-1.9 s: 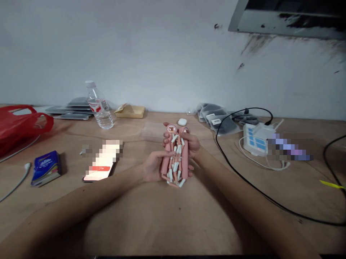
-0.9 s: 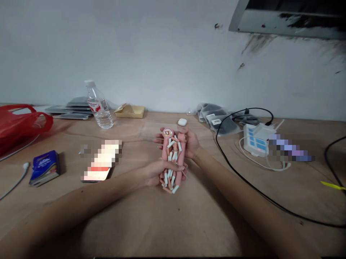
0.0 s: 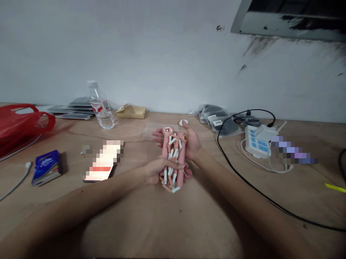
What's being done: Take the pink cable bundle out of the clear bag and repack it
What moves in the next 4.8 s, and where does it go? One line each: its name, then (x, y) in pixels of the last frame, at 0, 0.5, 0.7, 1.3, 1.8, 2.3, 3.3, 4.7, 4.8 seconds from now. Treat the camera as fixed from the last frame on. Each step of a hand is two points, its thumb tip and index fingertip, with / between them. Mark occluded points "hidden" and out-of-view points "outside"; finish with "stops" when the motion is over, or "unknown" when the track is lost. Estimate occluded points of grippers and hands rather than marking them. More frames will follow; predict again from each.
pink and white beaded jump rope bundle: (174, 158) (174, 158) (174, 158) (172, 148) (175, 159) (177, 163) (174, 160) stops
clear plastic bag: (157, 132) (157, 132) (157, 132) (157, 132) (157, 132) (157, 132) (157, 132) (157, 132) (164, 133)
left hand: (186, 167)/(188, 167) (186, 168)/(189, 166) (186, 167)/(189, 165) (163, 156)/(166, 148) (160, 162)/(166, 154) (177, 179)/(174, 155) (175, 166)/(172, 151) (172, 156)/(169, 141) (169, 152)/(165, 137)
right hand: (179, 120)/(159, 129) (183, 117)/(161, 124) (183, 117)/(161, 125) (189, 122)/(174, 126) (187, 159)/(177, 148) (185, 164)/(178, 147) (184, 163)/(180, 145) (177, 171)/(171, 152) (181, 170)/(174, 153)

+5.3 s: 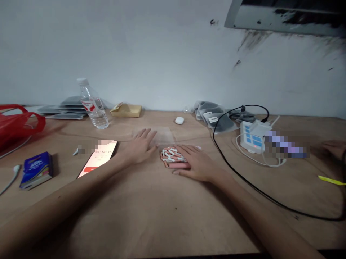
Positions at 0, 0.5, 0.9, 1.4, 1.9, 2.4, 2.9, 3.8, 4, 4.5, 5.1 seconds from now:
pink and white beaded jump rope bundle: (175, 156) (184, 149) (185, 149) (186, 152) (181, 153) (180, 153) (178, 155) (174, 153) (171, 155) (169, 154) (165, 155)
clear plastic bag: (153, 136) (149, 140) (153, 151) (153, 149) (156, 154) (155, 153) (157, 156) (154, 153) (155, 155) (155, 154) (158, 155)
left hand: (158, 144)/(155, 133) (152, 145)/(151, 134) (166, 166)/(159, 140) (166, 161)/(158, 140) (171, 167)/(163, 143) (168, 166)/(162, 143) (169, 169)/(165, 146) (165, 165)/(162, 145) (168, 168)/(164, 146) (166, 167)/(164, 144) (171, 169)/(166, 145)
right hand: (176, 172)/(172, 148) (182, 161)/(181, 141) (184, 159)/(183, 142) (185, 161)/(182, 145) (186, 154)/(181, 139) (189, 153)/(182, 140) (192, 145)/(184, 135) (186, 160)/(180, 143) (181, 156)/(178, 141) (186, 166)/(180, 142) (176, 165)/(172, 146)

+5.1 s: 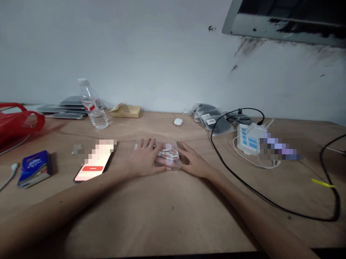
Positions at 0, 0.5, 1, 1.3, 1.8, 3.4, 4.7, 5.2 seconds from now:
clear plastic bag: (157, 155) (157, 155) (157, 156) (157, 155) (157, 155) (168, 156) stops
left hand: (169, 169)/(165, 146) (169, 168)/(164, 146) (171, 168)/(164, 146) (171, 169)/(164, 145) (170, 168)/(163, 142) (158, 151)/(157, 146) (154, 152)/(156, 147) (158, 155)/(156, 146)
right hand: (174, 165)/(171, 146) (177, 161)/(177, 145) (179, 161)/(176, 147) (178, 161)/(172, 150) (179, 157)/(179, 148) (180, 156)/(176, 140) (183, 159)/(177, 146) (183, 160)/(178, 145)

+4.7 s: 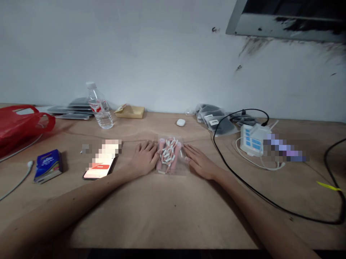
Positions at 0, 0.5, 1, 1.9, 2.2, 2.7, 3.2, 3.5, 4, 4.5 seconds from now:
clear plastic bag: (170, 156) (170, 157) (173, 159) (161, 156) stops
left hand: (157, 152)/(159, 147) (161, 155)/(159, 146) (166, 160)/(167, 156) (167, 169)/(167, 145) (169, 165)/(167, 144) (170, 167)/(168, 144) stops
right hand: (185, 159)/(180, 146) (186, 161)/(181, 145) (188, 153)/(192, 136) (184, 156)/(178, 150) (184, 157)/(179, 152) (179, 158)/(175, 152) (178, 158)/(179, 158) (178, 159)/(178, 158) (181, 158)/(179, 155) (184, 156)/(182, 155)

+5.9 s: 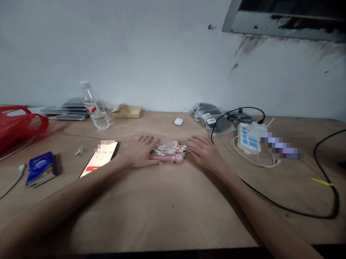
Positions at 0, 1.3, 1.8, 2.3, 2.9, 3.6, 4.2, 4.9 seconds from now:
pink and white beaded jump rope bundle: (169, 152) (182, 153) (183, 149) (182, 152) (164, 152) (167, 154) (167, 154) (172, 143)
clear plastic bag: (154, 150) (150, 148) (151, 144) (153, 130) (152, 126) stops
left hand: (162, 163)/(161, 142) (162, 162)/(159, 141) (161, 155)/(159, 147) (155, 139)/(158, 132) (166, 162)/(164, 144) (163, 166)/(161, 144) (170, 167)/(171, 148) (173, 153)/(173, 147)
right hand: (189, 151)/(185, 150) (187, 160)/(182, 147) (183, 155)/(181, 143) (186, 163)/(182, 146) (164, 160)/(160, 141) (177, 155)/(178, 136) (184, 146)/(174, 145) (193, 126)/(171, 128)

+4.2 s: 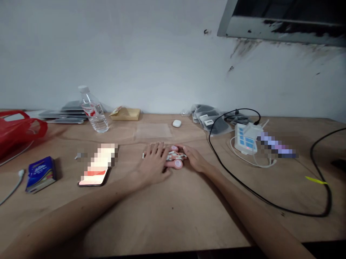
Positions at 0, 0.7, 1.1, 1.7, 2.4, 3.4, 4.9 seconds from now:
pink and white beaded jump rope bundle: (167, 156) (171, 146) (162, 150) (162, 156) (164, 156) (164, 156) (164, 148)
left hand: (169, 169)/(170, 150) (172, 156)/(172, 149) (169, 142)/(177, 146) (167, 151)/(177, 151) (173, 161)/(175, 157) (173, 161)/(177, 158) (152, 150)/(154, 148)
right hand: (183, 148)/(173, 147) (191, 128)/(169, 130) (168, 126)/(153, 130) unknown

